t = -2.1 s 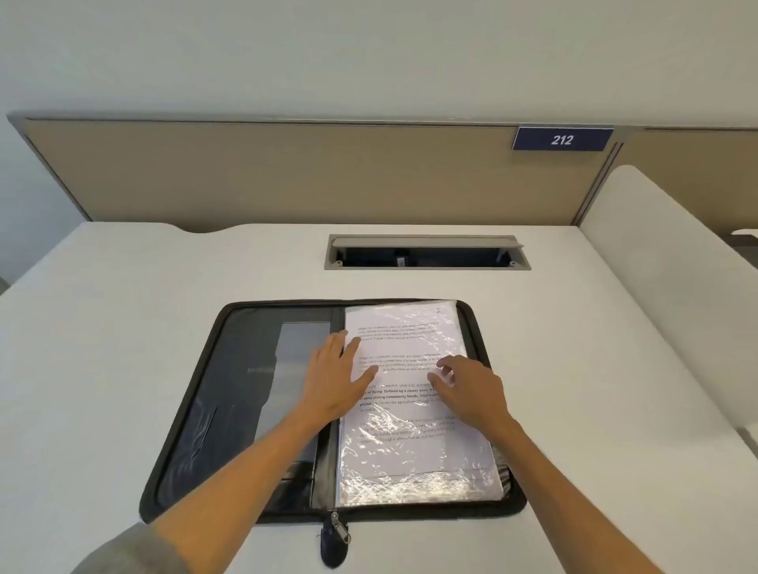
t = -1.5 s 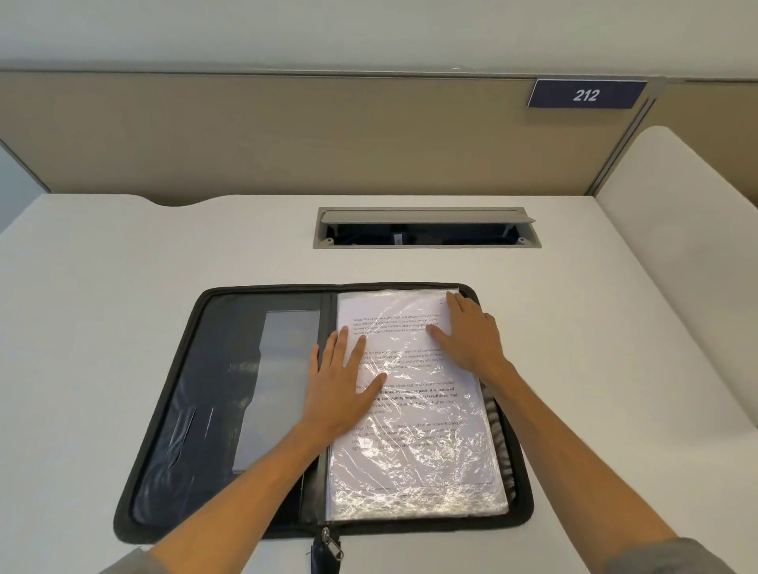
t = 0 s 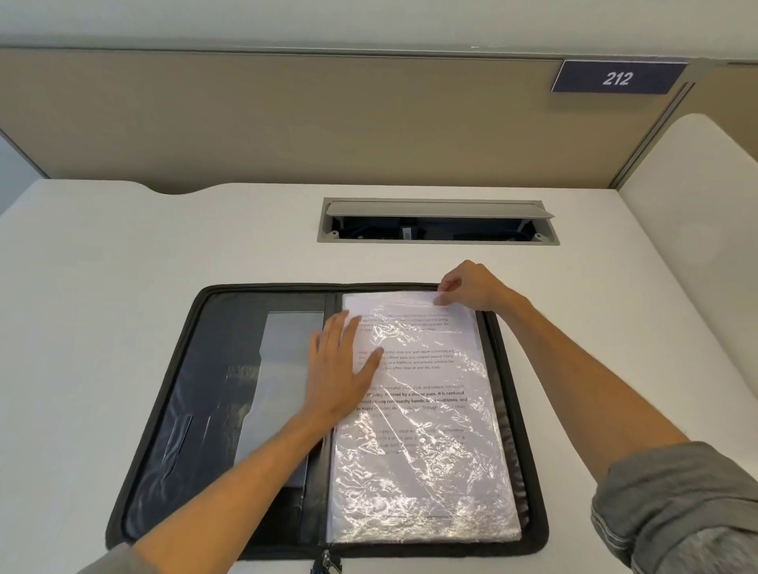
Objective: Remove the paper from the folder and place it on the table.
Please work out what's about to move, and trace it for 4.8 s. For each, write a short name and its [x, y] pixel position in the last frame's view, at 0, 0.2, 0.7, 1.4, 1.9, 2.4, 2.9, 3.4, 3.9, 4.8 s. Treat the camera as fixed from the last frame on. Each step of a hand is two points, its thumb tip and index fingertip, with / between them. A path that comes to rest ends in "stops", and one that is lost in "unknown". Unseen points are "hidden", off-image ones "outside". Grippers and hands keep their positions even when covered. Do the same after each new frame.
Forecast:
printed paper sheet: [417, 402] [414, 375] [398, 280] [344, 189] [177, 225] [79, 277] [55, 275] [35, 265] stops
left hand: [376, 342]/[358, 314] [360, 291]/[342, 273] [346, 232]/[350, 228] [298, 212]/[294, 205] [130, 241]/[127, 234] [22, 280]/[9, 267] [41, 294]/[19, 276] [25, 284]/[5, 267] [64, 273]/[71, 274] [338, 380]/[342, 376]
right hand: [435, 301]/[443, 302] [440, 270]/[439, 271] [444, 254]/[447, 245] [398, 211]/[400, 198] [227, 257]/[229, 242] [111, 317]/[131, 280] [74, 314]/[95, 277] [60, 302]/[78, 271] [98, 289]/[111, 290] [403, 368]/[410, 355]

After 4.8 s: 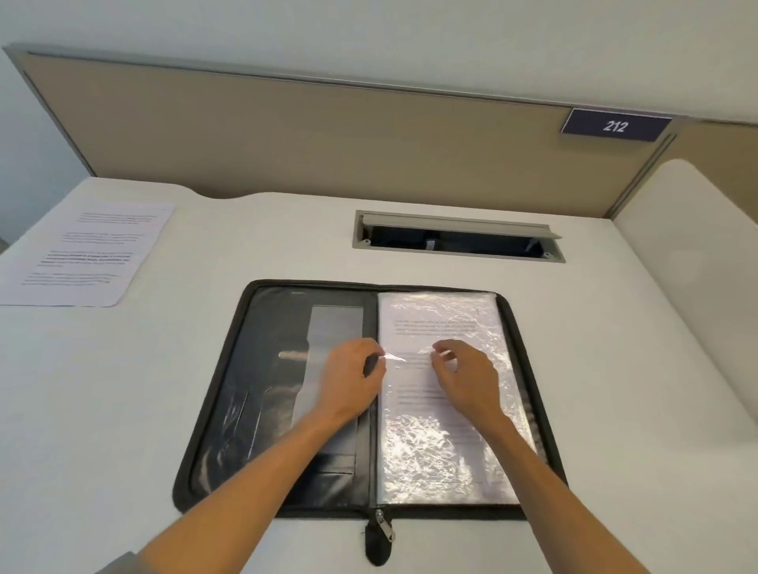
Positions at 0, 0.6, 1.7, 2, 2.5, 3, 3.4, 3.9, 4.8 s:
printed paper sheet: hidden hidden [441, 386] [441, 386] [446, 386] [446, 384] [449, 381] [448, 382] [439, 334]
clear plastic sleeve: [447, 395] [447, 395] [316, 391] [306, 391] [305, 384] stops
clear plastic sleeve: hidden hidden [446, 395] [446, 395] [450, 394] [450, 393] [454, 392] [454, 392] [446, 371]
left hand: [386, 361]/[387, 359] [450, 383]/[435, 368] [287, 342]/[252, 295] [351, 344]/[347, 319] [428, 393]/[413, 354] [430, 369]/[413, 343] [426, 283]/[425, 277] [432, 273]/[432, 276] [426, 248]/[427, 250]
right hand: [441, 354]/[444, 345] [476, 378]/[471, 368] [461, 376]/[502, 347] [457, 370]/[492, 332] [474, 326]/[493, 315] [480, 301]/[481, 291] [488, 288]/[484, 284] [475, 296]/[485, 273] [470, 258]/[477, 257]

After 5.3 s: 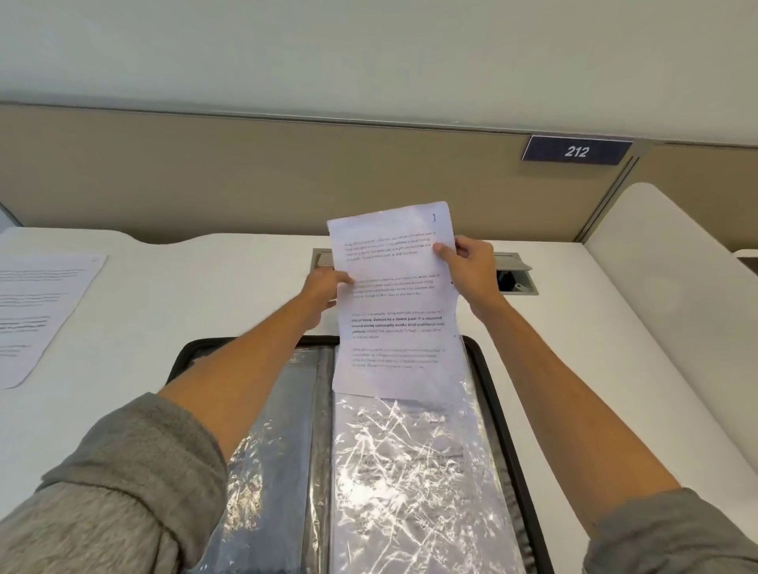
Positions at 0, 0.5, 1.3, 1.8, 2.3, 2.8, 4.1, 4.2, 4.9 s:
printed paper sheet: [33, 314] [33, 314] [33, 314] [33, 314] [6, 320] outside outside outside [9, 310]
printed paper sheet: [397, 302] [370, 233] [221, 267] [150, 300] [122, 314] [89, 312] [69, 279] [53, 248] [59, 247]
left hand: [352, 284]/[354, 275] [322, 239]/[322, 231] [149, 291]/[151, 279] [46, 341]/[19, 334] outside outside outside/[2, 348] outside/[2, 348] [26, 353]/[21, 339]
right hand: [438, 249]/[435, 258] [411, 247]/[408, 237] [250, 281]/[262, 256] [190, 305]/[190, 293] [134, 319]/[170, 279] [68, 334]/[101, 300] [60, 304]/[72, 274] [60, 300]/[74, 274] [62, 312]/[76, 291]

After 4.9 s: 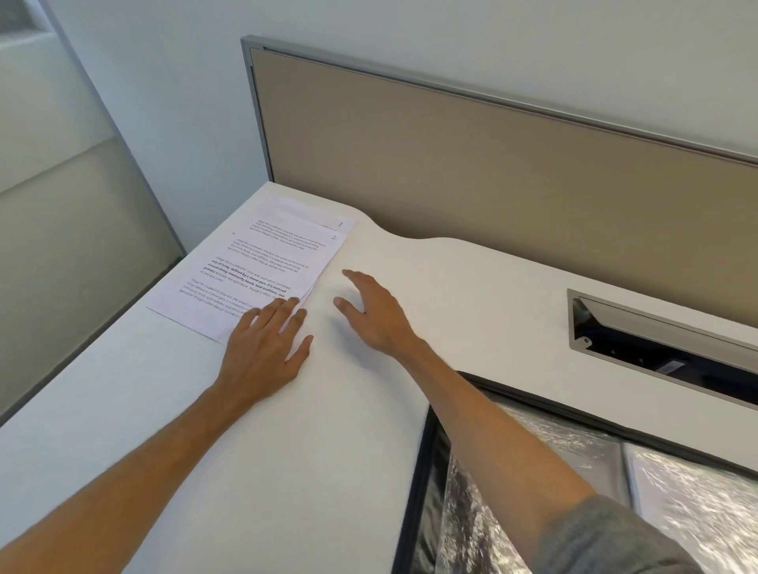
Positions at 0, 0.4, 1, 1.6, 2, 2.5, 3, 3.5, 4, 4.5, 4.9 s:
clear plastic sleeve: [699, 511] [699, 511] [699, 511] [599, 551] [526, 555] [535, 573] stops
left hand: [311, 336]/[299, 313] [433, 393]/[424, 371] outside/[600, 535] outside/[724, 553] [525, 519]/[499, 475] outside/[676, 548] outside [733, 466]/[710, 462] [719, 492]/[712, 482] [740, 386]/[727, 386] [731, 340]/[683, 304]
right hand: [342, 299]/[348, 276] [470, 368]/[462, 356] outside outside outside outside outside outside outside outside outside

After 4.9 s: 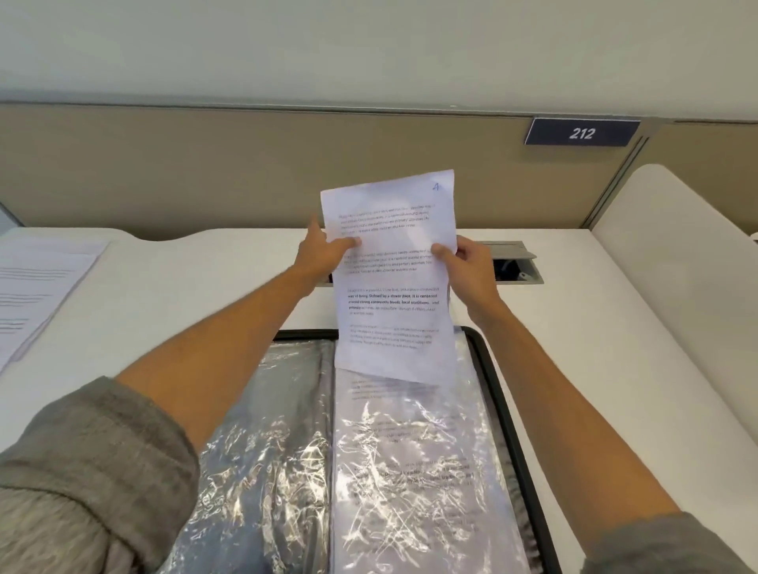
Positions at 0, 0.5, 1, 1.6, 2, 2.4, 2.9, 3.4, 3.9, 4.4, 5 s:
printed paper sheet: [392, 279] [343, 226] [199, 287] [70, 343] outside outside outside outside outside outside outside
left hand: [354, 241]/[334, 226] [298, 229]/[300, 222] [148, 295]/[162, 280] outside/[1, 353] outside outside outside outside outside outside [60, 380]/[72, 375]
right hand: [437, 249]/[428, 251] [390, 247]/[386, 236] [249, 299]/[249, 295] [118, 351]/[123, 342] [18, 384]/[47, 351] outside/[3, 356] outside/[21, 343] [2, 372]/[38, 336] [9, 374]/[37, 333] outside/[37, 330] [137, 368]/[143, 359]

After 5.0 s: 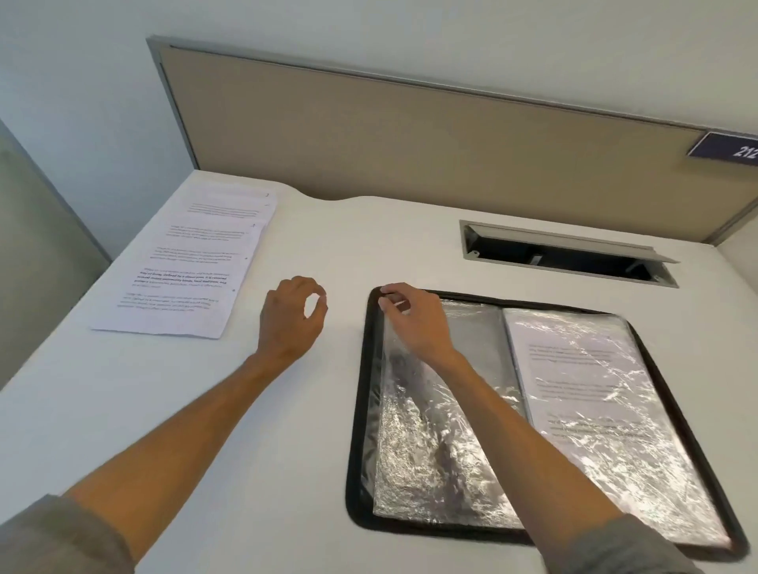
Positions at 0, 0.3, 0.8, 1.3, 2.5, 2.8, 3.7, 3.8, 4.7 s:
printed paper sheet: hidden hidden hidden [617, 423] [617, 423] [614, 421] [624, 420] [621, 420] [604, 274]
clear plastic sleeve: [602, 420] [602, 420] [602, 420] [476, 378] [431, 401] stops
left hand: [319, 300]/[320, 298] [439, 358]/[435, 352] [532, 405]/[497, 386] [506, 358]/[493, 336] [588, 443]/[569, 391] [589, 427]/[563, 375] [573, 311]/[566, 325] [568, 319]/[560, 326] [549, 195]/[543, 188]
right hand: [383, 299]/[380, 294] [492, 355]/[497, 338] [588, 419]/[646, 387] [573, 409]/[564, 393] [632, 372]/[647, 365] [631, 344]/[626, 357] [638, 356]/[638, 334] [637, 356]/[638, 332] [624, 261]/[614, 267]

